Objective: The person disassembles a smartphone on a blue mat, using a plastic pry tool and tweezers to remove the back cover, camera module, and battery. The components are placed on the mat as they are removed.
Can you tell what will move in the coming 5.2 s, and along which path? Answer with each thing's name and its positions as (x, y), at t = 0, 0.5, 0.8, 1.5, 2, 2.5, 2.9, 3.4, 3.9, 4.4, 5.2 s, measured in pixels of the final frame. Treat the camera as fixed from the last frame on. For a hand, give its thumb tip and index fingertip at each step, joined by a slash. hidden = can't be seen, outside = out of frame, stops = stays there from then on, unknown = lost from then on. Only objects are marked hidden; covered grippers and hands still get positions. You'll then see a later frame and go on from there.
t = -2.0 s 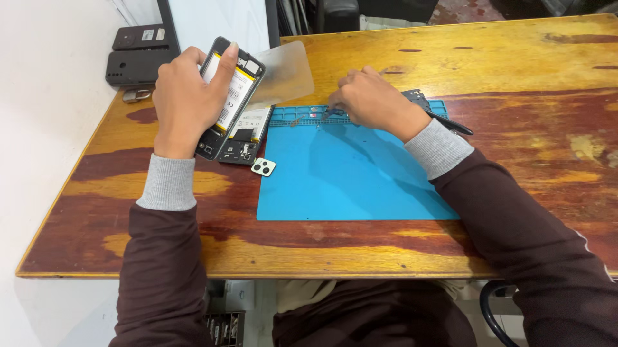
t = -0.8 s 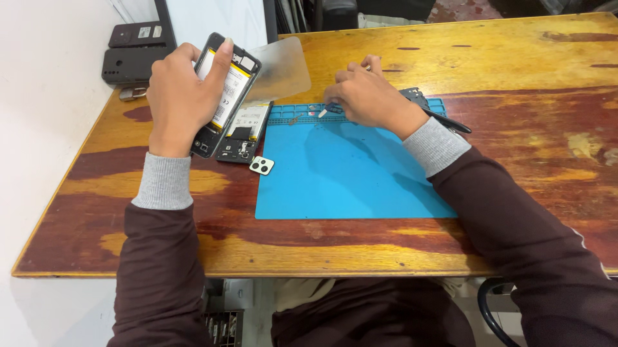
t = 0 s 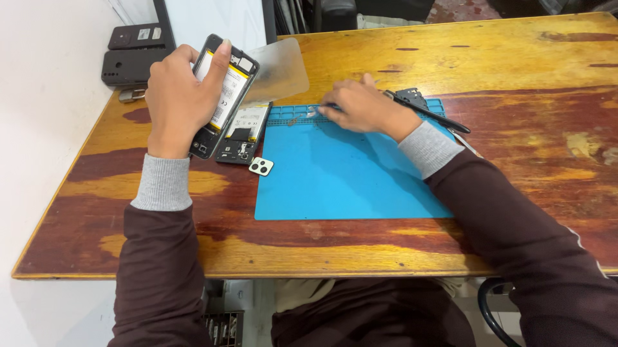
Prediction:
smartphone body with exposed battery: (224, 96) (225, 98) (227, 98) (226, 96) (226, 97) (227, 98) (225, 98) (229, 101) (305, 160) (313, 167) (313, 171)
translucent phone back cover: (274, 71) (275, 73) (278, 73) (276, 71) (275, 72) (277, 74) (275, 73) (282, 79) (353, 165) (382, 135) (390, 135)
blue tweezers with white tips: (331, 107) (331, 109) (327, 110) (324, 111) (350, 92) (345, 104) (347, 103) (355, 90) (355, 130) (401, 118) (415, 116)
left hand: (231, 47)/(206, 79) (232, 48)/(207, 79) (236, 49)/(210, 79) (233, 46)/(207, 79) (232, 49)/(208, 80) (233, 50)/(210, 81) (231, 49)/(208, 80) (236, 54)/(214, 83) (335, 128)/(304, 147) (342, 159)/(322, 131) (337, 149)/(328, 145)
right hand: (324, 113)/(325, 106) (329, 115)/(324, 113) (328, 116)/(325, 112) (321, 123)/(322, 115) (350, 99)/(345, 95) (340, 115)/(340, 104) (345, 113)/(348, 106) (356, 98)/(362, 91) (357, 185)/(352, 108) (391, 132)/(390, 113) (401, 128)/(408, 103)

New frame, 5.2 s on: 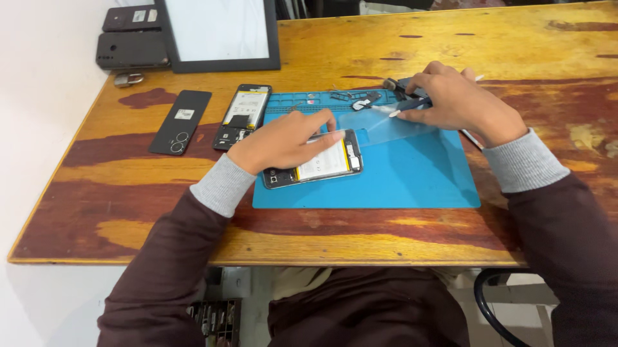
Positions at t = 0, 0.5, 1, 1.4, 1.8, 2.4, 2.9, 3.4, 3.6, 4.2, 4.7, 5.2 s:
smartphone body with exposed battery: (313, 161) (307, 167) (308, 169) (311, 159) (310, 136) (320, 106) (322, 112) (325, 114) (327, 116) (335, 127) (338, 132) (347, 126)
blue tweezers with white tips: (417, 105) (413, 105) (412, 105) (380, 120) (379, 145) (373, 128) (385, 122) (387, 122) (388, 124) (400, 126) (411, 124) (413, 119)
left hand: (338, 138)/(329, 134) (311, 103)/(324, 144) (344, 169)/(323, 148) (342, 132)/(327, 136) (285, 68)/(344, 119) (317, 85)/(316, 78) (324, 91)/(324, 85) (330, 98)/(331, 89) (336, 101)/(336, 91) (352, 119)/(342, 111) (357, 129)/(352, 116) (370, 145)/(323, 64)
right hand: (403, 117)/(410, 92) (403, 120)/(406, 100) (401, 120)/(405, 101) (363, 175)/(351, 108) (349, 136)/(352, 119) (346, 121)/(347, 122) (356, 117)/(352, 108) (354, 118)/(352, 105) (356, 115)/(354, 101) (359, 116)/(354, 82) (368, 115)/(365, 98) (369, 105)/(371, 92)

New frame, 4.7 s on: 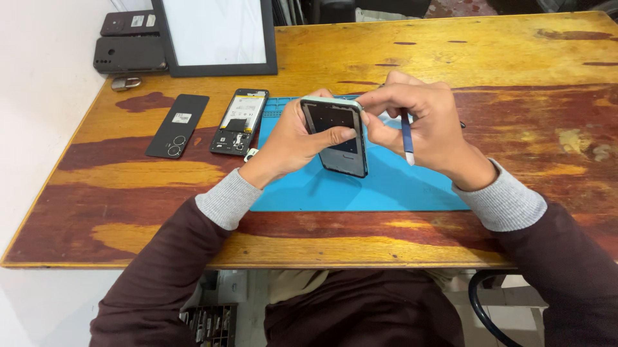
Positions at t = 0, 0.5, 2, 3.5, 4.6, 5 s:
smartphone body with exposed battery: (335, 137) (340, 132) (299, 123) (302, 176) stops
phone midframe with black top plate: hidden hidden (348, 117) (333, 128) (291, 107) (296, 119)
blue tweezers with white tips: (406, 129) (424, 121) (381, 113) (365, 95) (388, 144) (388, 144)
black cleaning brush: (429, 113) (429, 113) (429, 113) (429, 113) (424, 108) (419, 66)
left hand: (353, 134)/(348, 121) (365, 150)/(320, 71) (280, 88)/(295, 64) (311, 87)/(343, 100) (247, 55)/(290, 40) (266, 58)/(303, 58)
right hand: (363, 120)/(360, 104) (364, 111)/(366, 98) (350, 112)/(352, 84) (355, 105)/(346, 82) (428, 114)/(430, 104) (429, 79)/(434, 67)

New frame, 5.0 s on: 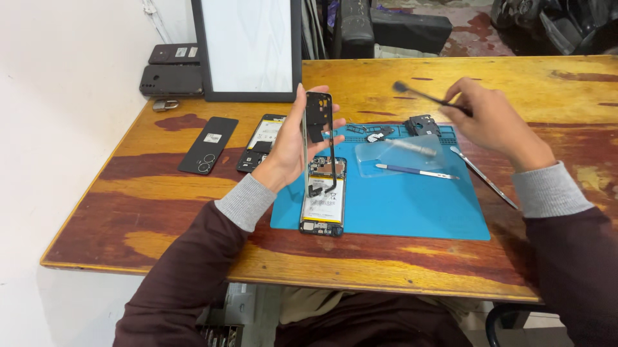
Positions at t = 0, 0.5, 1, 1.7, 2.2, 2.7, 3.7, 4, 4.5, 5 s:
phone midframe with black top plate: (320, 143) (324, 162) (320, 179) (318, 180) (317, 180) (318, 180) (318, 191) (313, 188) stops
black cleaning brush: (436, 100) (376, 150) (366, 173) (366, 173) (349, 197) (360, 178) (363, 176) (363, 180) (373, 165) (373, 173)
left hand: (297, 88)/(328, 89) (327, 105)/(343, 124) (338, 126)/(343, 146) (338, 125)/(341, 150) (341, 126)/(342, 149) (340, 126)/(341, 150) (338, 130)/(337, 155) (332, 129)/(331, 153) stops
right hand: (445, 110)/(450, 100) (383, 154)/(384, 152) (371, 177)/(376, 177) (373, 177)/(377, 177) (354, 201)/(364, 201) (363, 184)/(379, 181) (367, 179)/(389, 181) (367, 182)/(385, 186) (375, 170)/(394, 168) (373, 178)/(401, 175)

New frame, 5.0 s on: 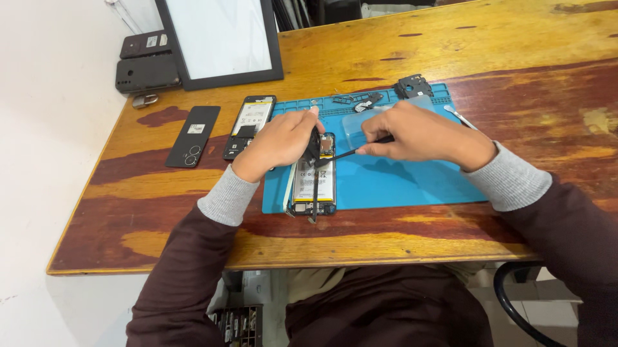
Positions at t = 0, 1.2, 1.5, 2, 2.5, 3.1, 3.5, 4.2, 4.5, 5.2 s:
phone midframe with black top plate: (303, 170) (301, 169) (300, 170) (299, 171) (293, 175) (292, 176) (293, 179) stops
black cleaning brush: (354, 151) (353, 148) (351, 155) (353, 161) (356, 143) (356, 131) (348, 144) (338, 163) (340, 161) (353, 147)
left hand: (314, 109)/(317, 133) (313, 107)/(316, 134) (313, 108)/(316, 134) (313, 108)/(316, 135) (318, 112)/(325, 143) (324, 119)/(328, 145) stops
right hand: (360, 156)/(390, 149) (361, 151)/(387, 145) (357, 158)/(387, 150) (359, 167)/(384, 157) (362, 149)/(382, 139) (363, 136)/(366, 124) (351, 149)/(354, 137) (346, 164)/(352, 155) (347, 163)/(353, 155) (358, 150)/(366, 140)

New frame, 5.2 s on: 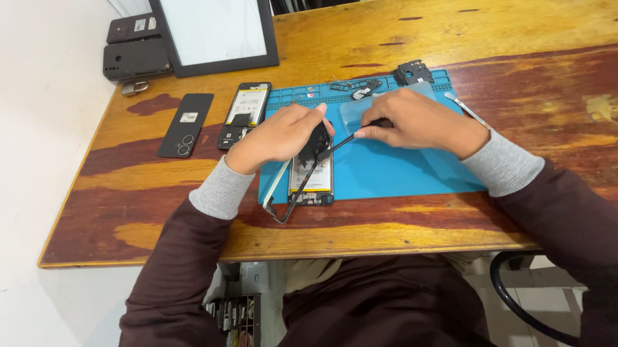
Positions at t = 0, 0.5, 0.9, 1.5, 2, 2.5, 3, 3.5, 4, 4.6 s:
phone midframe with black top plate: (295, 169) (294, 169) (292, 169) (293, 172) (295, 171) (297, 172) (297, 174) (295, 173) (296, 173) (305, 140)
black cleaning brush: (352, 137) (356, 132) (364, 119) (358, 115) (357, 105) (363, 116) (356, 101) (356, 109) (359, 110) (365, 72)
left hand: (322, 109)/(325, 138) (323, 107)/(327, 138) (322, 108)/(327, 136) (320, 105)/(320, 135) (320, 107)/(304, 140) (322, 106)/(324, 137) (322, 106)/(321, 140) (318, 105)/(295, 136) (318, 105)/(296, 138) (290, 67)/(327, 87)
right hand: (358, 139)/(366, 130) (365, 134)/(371, 123) (368, 125)/(373, 111) (366, 123)/(370, 107) (364, 109)/(370, 94) (369, 123)/(373, 109) (366, 105)/(373, 93) (364, 111)/(371, 99) (367, 116)/(373, 104) (372, 75)/(386, 73)

